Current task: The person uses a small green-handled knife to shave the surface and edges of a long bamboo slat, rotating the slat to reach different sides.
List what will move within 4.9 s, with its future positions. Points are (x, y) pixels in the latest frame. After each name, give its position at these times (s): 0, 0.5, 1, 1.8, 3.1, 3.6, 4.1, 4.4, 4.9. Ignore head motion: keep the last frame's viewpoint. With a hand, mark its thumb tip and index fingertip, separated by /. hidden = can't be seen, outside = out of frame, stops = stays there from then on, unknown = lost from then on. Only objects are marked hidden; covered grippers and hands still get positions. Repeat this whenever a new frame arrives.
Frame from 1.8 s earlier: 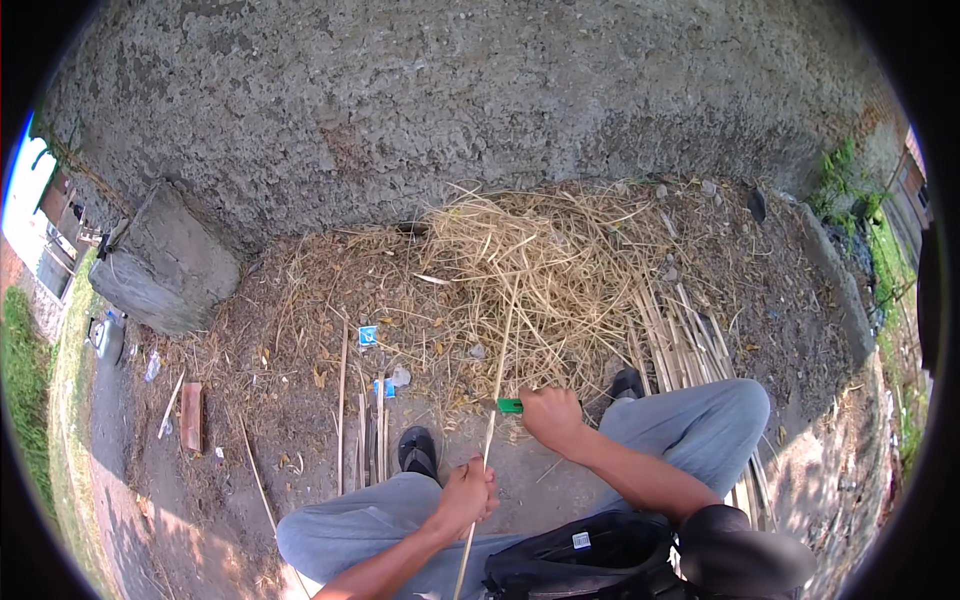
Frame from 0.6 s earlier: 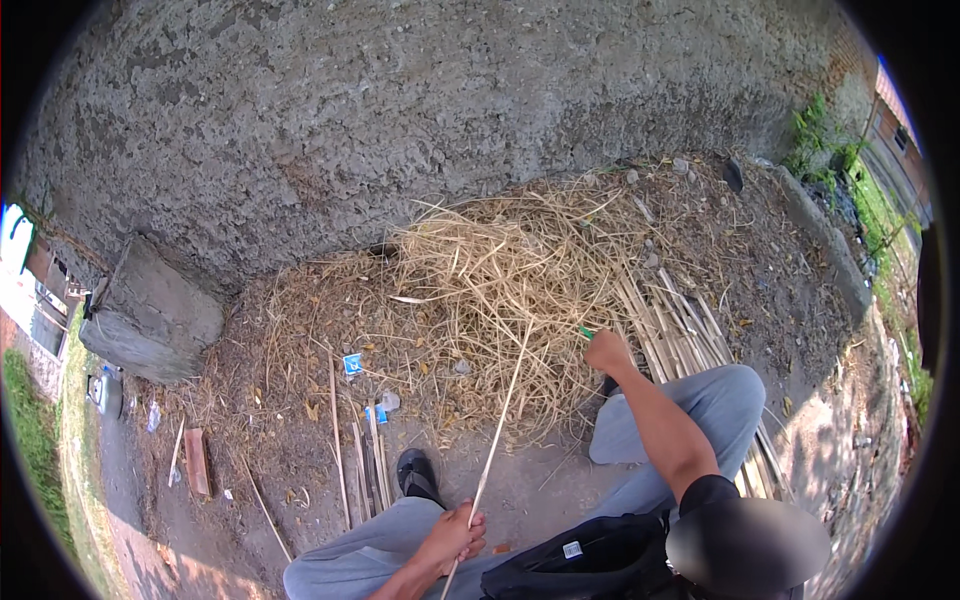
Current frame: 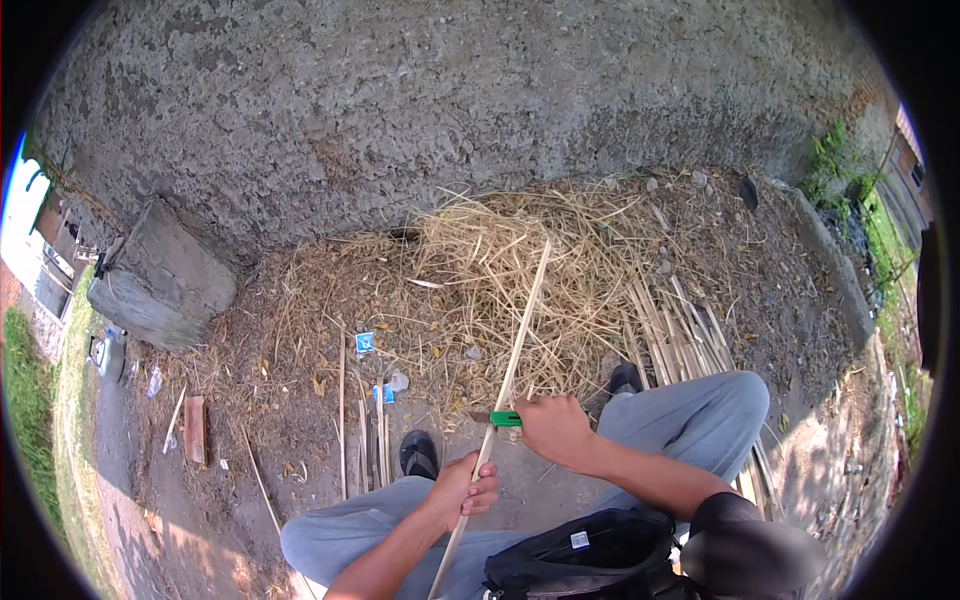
long bamboo slat: (490, 432) (500, 429) (517, 443) (473, 419) (503, 438) (470, 429) (484, 431) (494, 428) (496, 445)
green-handled utility knife: (509, 418) (525, 396) (561, 341) (509, 392) (540, 346) (573, 346) (574, 352) (571, 364) (570, 366)
left hand: (485, 456)/(482, 475) (492, 472)/(484, 491) (500, 501)/(491, 520) (459, 449)/(473, 480) (482, 489)/(483, 520) (446, 483)/(455, 511) (477, 479)/(460, 494) (486, 481)/(466, 495) (493, 483)/(472, 495)
right hand: (529, 423)/(525, 415) (541, 396)/(545, 398) (573, 349)/(575, 351) (527, 403)/(527, 394) (557, 357)/(559, 356) (587, 358)/(589, 351) (584, 367)/(591, 363) (562, 378)/(581, 383) (554, 380)/(580, 386)

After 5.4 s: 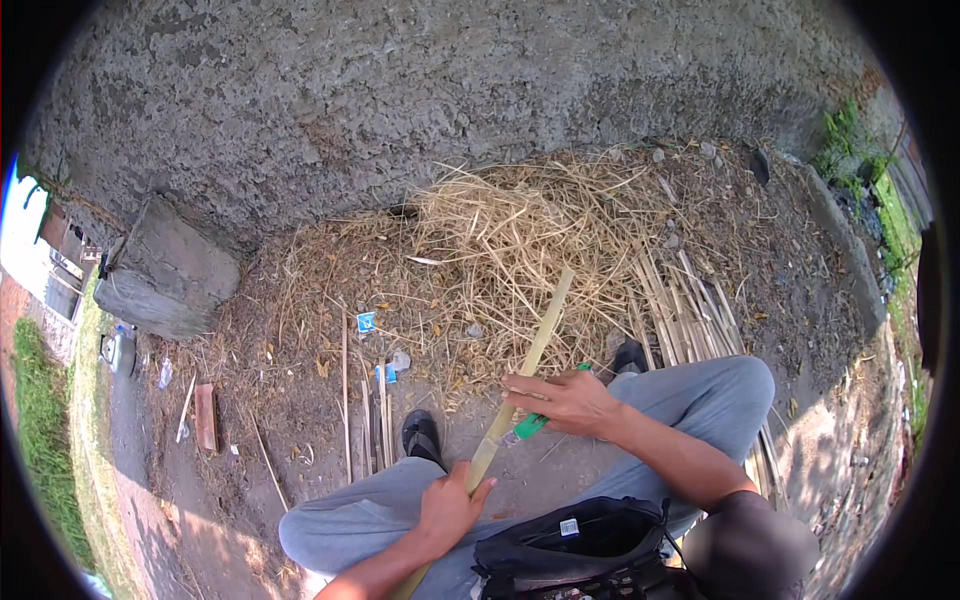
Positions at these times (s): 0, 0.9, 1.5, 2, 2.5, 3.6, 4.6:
long bamboo slat: (492, 438) (554, 170) (602, 184) (625, 245) (529, 272) (618, 242) (593, 266)
green-handled utility knife: (535, 421) (562, 336) (636, 270) (611, 288) (530, 302) (685, 244) (695, 253)
left hand: (493, 482)/(469, 476) (509, 392)/(469, 353) (458, 403)/(453, 405) (459, 479)/(429, 451) (449, 399)/(462, 420) (359, 337)/(302, 294) (350, 354)/(357, 360)
right hand: (540, 410)/(522, 387) (525, 331)/(527, 328) (616, 247)/(591, 251) (577, 273)/(562, 286) (502, 305)/(502, 317) (659, 217)/(650, 227) (673, 220)/(675, 231)

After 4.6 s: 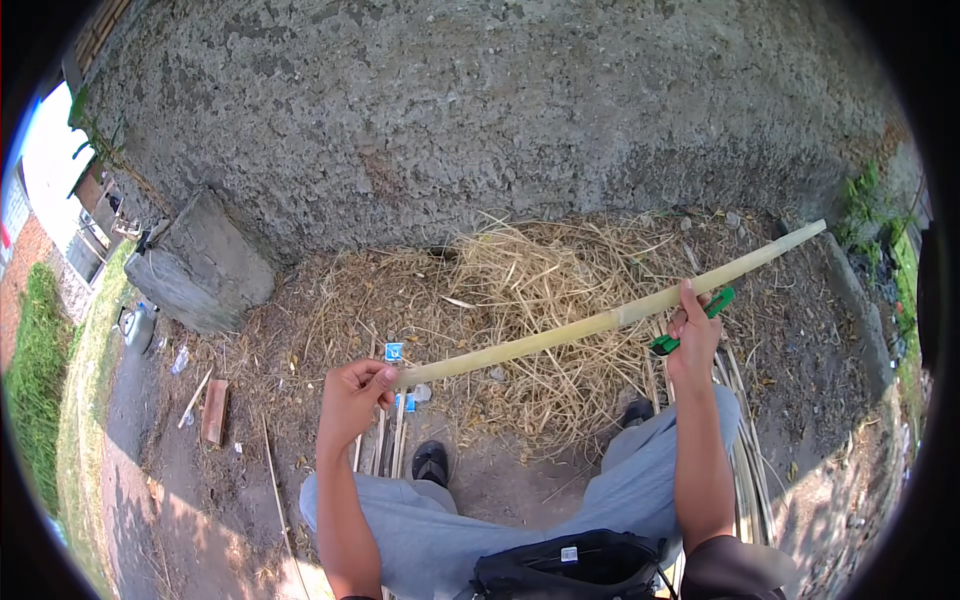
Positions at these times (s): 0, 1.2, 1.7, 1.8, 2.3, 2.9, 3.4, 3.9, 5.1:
long bamboo slat: (615, 318) (621, 303) (515, 201) (442, 247) (544, 380) (547, 390) (540, 386) (521, 381) (521, 398)
green-handled utility knife: (705, 313) (669, 316) (591, 330) (568, 338) (534, 435) (608, 349) (593, 347) (534, 398) (540, 416)
left hand: (389, 370)/(394, 377) (521, 411)/(520, 387) (441, 392)/(433, 383) (440, 409)/(437, 409) (419, 468)/(411, 449) (452, 520)/(452, 527) (512, 401)/(547, 432) (494, 423)/(502, 452) (495, 438)/(499, 468)
right hand: (688, 284)/(689, 293) (642, 296)/(645, 306) (583, 328)/(588, 298) (575, 338)/(573, 304) (525, 410)/(516, 396) (583, 335)/(578, 345) (564, 341)/(558, 354) (548, 405)/(553, 375) (540, 425)/(550, 421)

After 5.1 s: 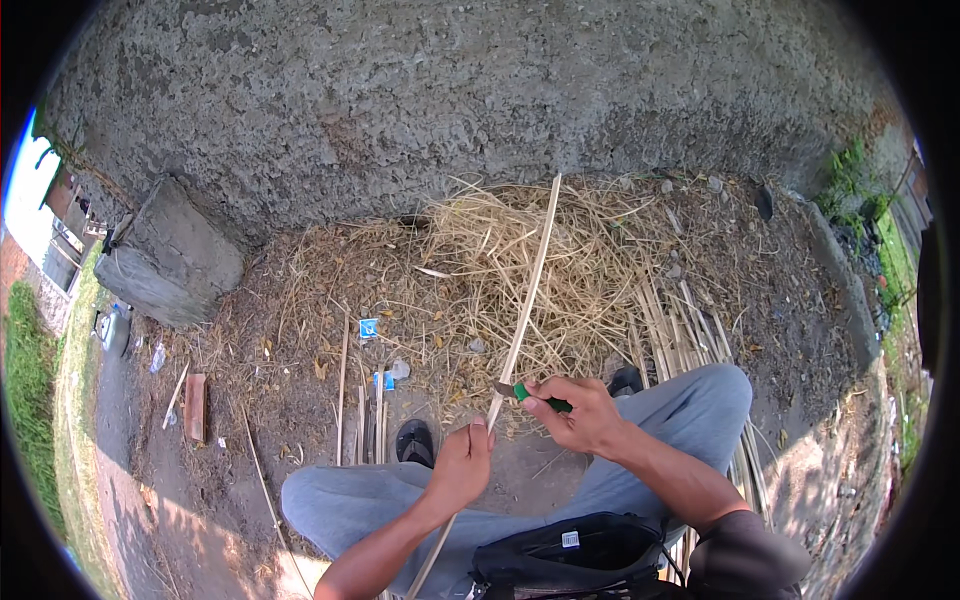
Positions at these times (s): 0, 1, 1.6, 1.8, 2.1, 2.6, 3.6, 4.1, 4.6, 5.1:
long bamboo slat: (506, 375) (497, 379) (500, 382) (502, 379) (498, 377) (490, 391) (489, 399) (487, 398) (499, 419) (523, 434)
green-handled utility knife: (528, 394) (521, 394) (524, 392) (523, 393) (518, 397) (513, 386) (520, 358) (517, 362) (531, 353) (588, 289)
left hand: (480, 421)/(486, 452) (473, 416)/(477, 448) (475, 413)/(488, 441) (476, 414)/(489, 443) (473, 423)/(485, 450) (473, 429)/(476, 456) (466, 446)/(472, 477) (465, 444)/(473, 472) (506, 448)/(496, 474) (516, 488)/(501, 505)
right hand: (529, 405)/(539, 400) (527, 402)/(536, 397) (528, 400)/(533, 391) (525, 403)/(527, 386) (521, 410)/(518, 386) (515, 397)/(515, 376) (519, 369)/(522, 349) (520, 377)/(527, 361) (548, 348)/(551, 346) (604, 292)/(606, 292)

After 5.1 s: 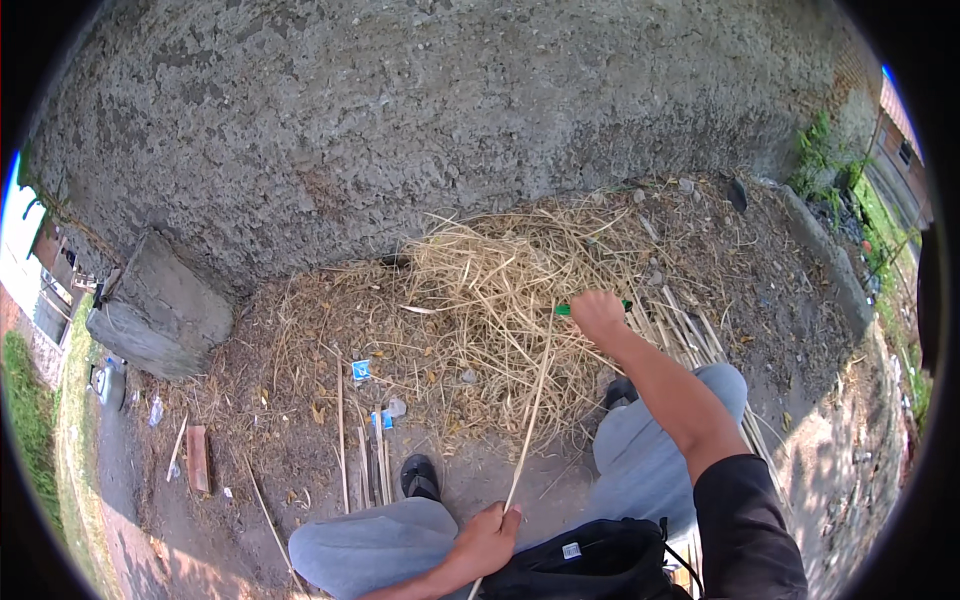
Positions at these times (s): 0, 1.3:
long bamboo slat: (522, 457) (479, 412)
green-handled utility knife: (570, 309) (502, 415)
left hand: (521, 509)/(509, 528) (471, 443)/(482, 467)
right hand: (586, 310)/(588, 310) (517, 407)/(520, 405)

